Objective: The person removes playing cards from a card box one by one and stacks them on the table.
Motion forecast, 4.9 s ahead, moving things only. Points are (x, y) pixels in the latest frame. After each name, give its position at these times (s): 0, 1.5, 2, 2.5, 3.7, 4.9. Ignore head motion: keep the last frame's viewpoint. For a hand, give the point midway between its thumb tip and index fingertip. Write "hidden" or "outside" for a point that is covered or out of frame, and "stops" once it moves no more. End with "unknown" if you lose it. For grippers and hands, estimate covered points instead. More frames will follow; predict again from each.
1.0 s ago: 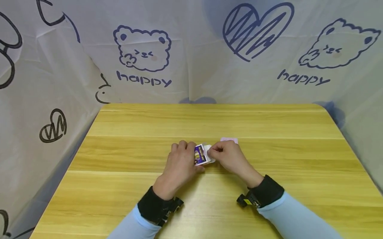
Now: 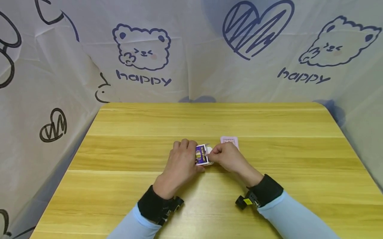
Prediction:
purple and white card box: (200, 155) (195, 151) (196, 152) (195, 152) (196, 152) (196, 148)
pink patterned playing card: hidden (214, 136) (235, 134) (232, 147) stops
right hand: (208, 157) (222, 134) (238, 125) (231, 135) (231, 138) (241, 138)

